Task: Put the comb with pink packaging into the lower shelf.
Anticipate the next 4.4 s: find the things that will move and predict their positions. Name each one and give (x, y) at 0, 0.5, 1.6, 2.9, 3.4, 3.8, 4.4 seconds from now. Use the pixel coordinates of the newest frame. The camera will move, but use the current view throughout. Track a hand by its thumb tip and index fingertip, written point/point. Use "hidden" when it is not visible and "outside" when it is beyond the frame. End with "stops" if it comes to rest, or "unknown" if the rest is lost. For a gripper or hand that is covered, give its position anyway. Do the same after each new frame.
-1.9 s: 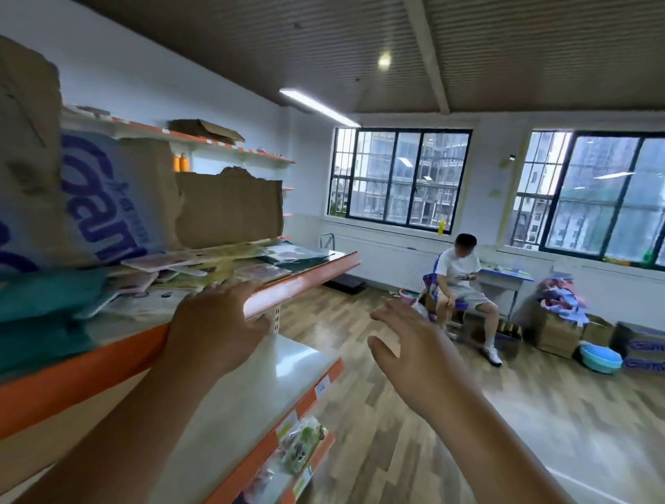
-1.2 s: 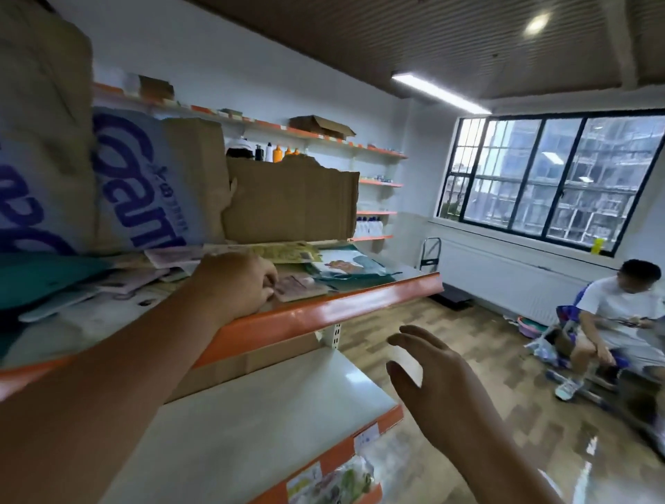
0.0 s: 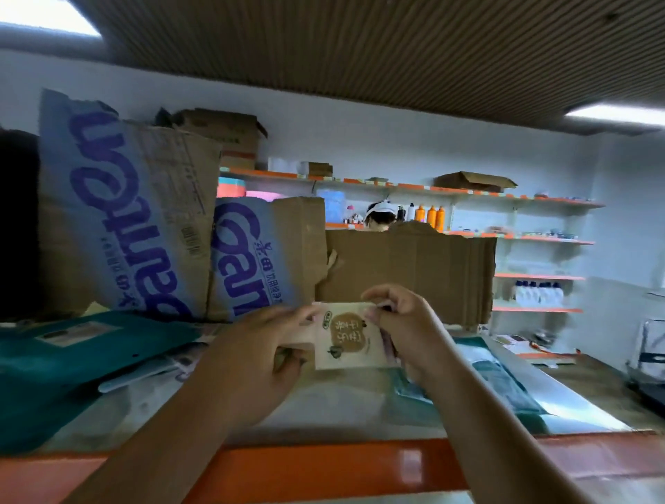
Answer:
pink comb pack with round brown label: (348, 336) (324, 332) outside outside outside outside outside
left hand: (304, 348)/(319, 295) (288, 345)/(312, 323) outside outside unknown
right hand: (367, 312)/(362, 300) (345, 325)/(349, 295) outside outside unknown

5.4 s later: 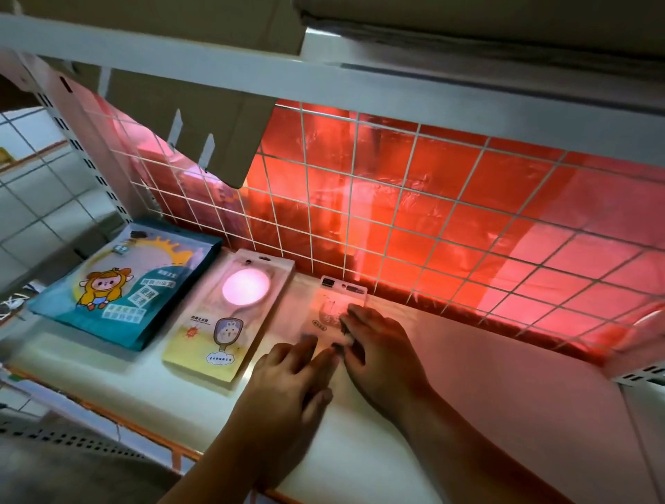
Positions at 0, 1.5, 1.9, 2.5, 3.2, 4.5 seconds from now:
left hand: (331, 391)/(334, 344) (345, 335)/(351, 276) unknown
right hand: (340, 345)/(345, 309) (379, 328)/(384, 290) unknown

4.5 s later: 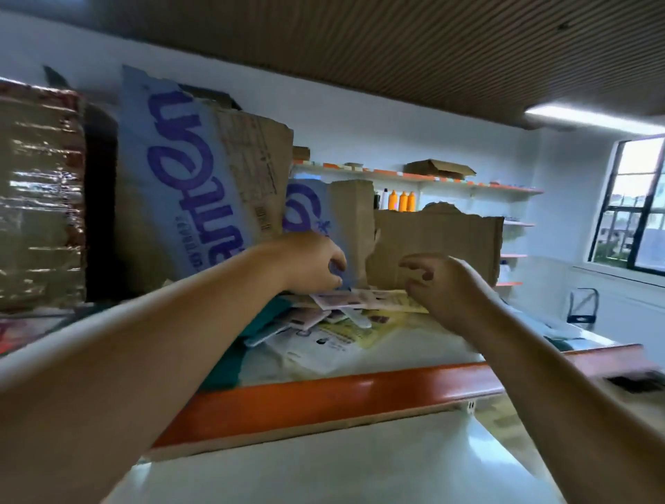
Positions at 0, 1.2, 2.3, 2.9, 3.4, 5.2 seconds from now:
pink comb pack with square blue label: (338, 301) (346, 304) (340, 245) (247, 239) outside outside
left hand: (342, 277)/(348, 266) (351, 318)/(375, 295) (331, 247)/(342, 232) (208, 244)/(215, 233) unknown
right hand: (407, 284)/(394, 267) (368, 328)/(348, 303) (380, 246)/(366, 232) (292, 219)/(295, 218) outside outside

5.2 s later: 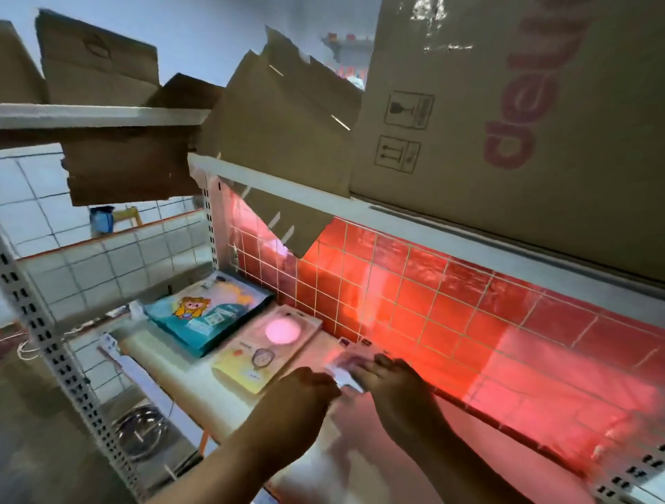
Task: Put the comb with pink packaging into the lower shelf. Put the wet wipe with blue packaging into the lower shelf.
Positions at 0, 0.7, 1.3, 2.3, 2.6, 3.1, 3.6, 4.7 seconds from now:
pink comb pack with square blue label: (350, 369) (346, 375) (345, 375) (346, 377) (346, 374) (341, 355) stops
left hand: (320, 406)/(341, 404) (333, 415)/(338, 406) (336, 413)/(339, 405) (335, 414)/(336, 410) (337, 418)/(336, 410) (369, 391)/(380, 354) outside unknown
right hand: (357, 409)/(345, 396) (345, 385)/(344, 357) (342, 388)/(350, 365) (343, 389)/(349, 364) (345, 385)/(350, 361) (389, 377)/(397, 344) outside unknown

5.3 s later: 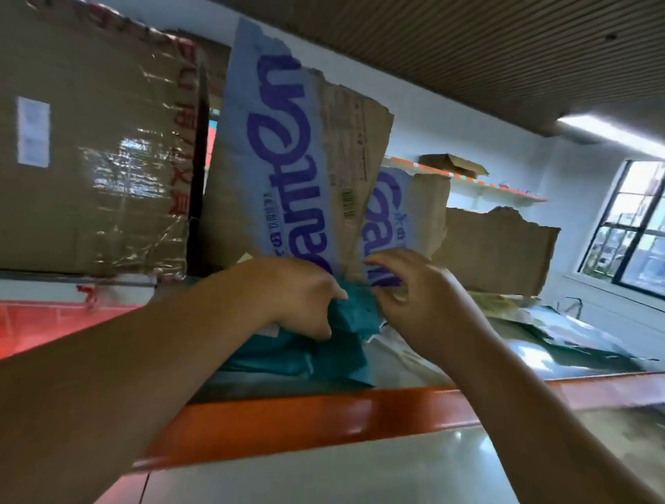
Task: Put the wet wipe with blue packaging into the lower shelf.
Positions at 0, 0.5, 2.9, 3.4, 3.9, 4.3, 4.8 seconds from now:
teal-blue cartoon wet wipe pack: (338, 309) (326, 268) hidden hidden hidden outside outside
left hand: (330, 332)/(353, 298) (314, 254)/(341, 242) unknown
right hand: (377, 290)/(365, 258) (382, 232)/(372, 206) unknown

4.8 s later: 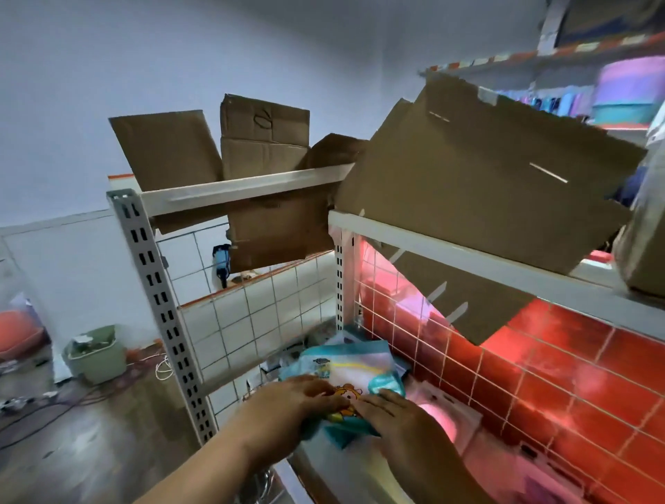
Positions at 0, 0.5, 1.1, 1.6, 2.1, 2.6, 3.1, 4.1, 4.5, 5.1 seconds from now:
teal-blue cartoon wet wipe pack: (345, 389) (348, 377) (349, 373) (350, 372) (350, 371) (349, 374) (351, 376) (350, 377) (352, 389) (352, 389)
left hand: (320, 409)/(356, 389) (308, 376)/(332, 351) (309, 407)/(332, 348) (313, 403)/(332, 343) (315, 400)/(331, 342) (321, 361)/(330, 343) (325, 358)/(329, 345) (331, 367)/(334, 336) (347, 384)/(350, 345) (407, 376)/(441, 325)
right hand: (378, 471)/(353, 414) (331, 395)/(333, 367) (308, 398)/(333, 367) (302, 393)/(328, 368) (304, 390)/(324, 370) (332, 375)/(372, 359) (340, 372)/(378, 363) (347, 378)/(379, 362) (360, 386)/(386, 363) (425, 403)/(445, 369)

